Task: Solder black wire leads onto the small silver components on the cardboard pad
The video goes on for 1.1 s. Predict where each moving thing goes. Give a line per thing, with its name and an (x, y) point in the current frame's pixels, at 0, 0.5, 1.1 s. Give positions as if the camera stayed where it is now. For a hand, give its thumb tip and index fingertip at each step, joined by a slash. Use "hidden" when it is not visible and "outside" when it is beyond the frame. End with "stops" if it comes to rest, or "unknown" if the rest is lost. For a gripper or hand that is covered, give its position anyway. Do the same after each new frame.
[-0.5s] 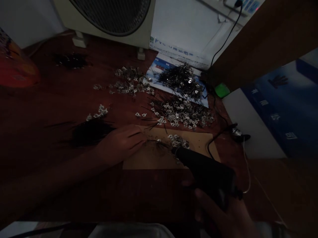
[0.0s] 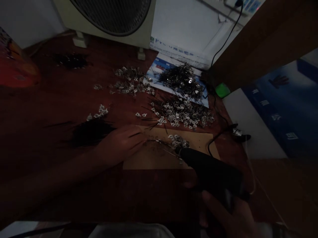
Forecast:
black soldering gun: hidden (230, 179) (269, 202)
left hand: (145, 140)/(147, 141) (144, 138)/(145, 139) (145, 133)/(144, 134)

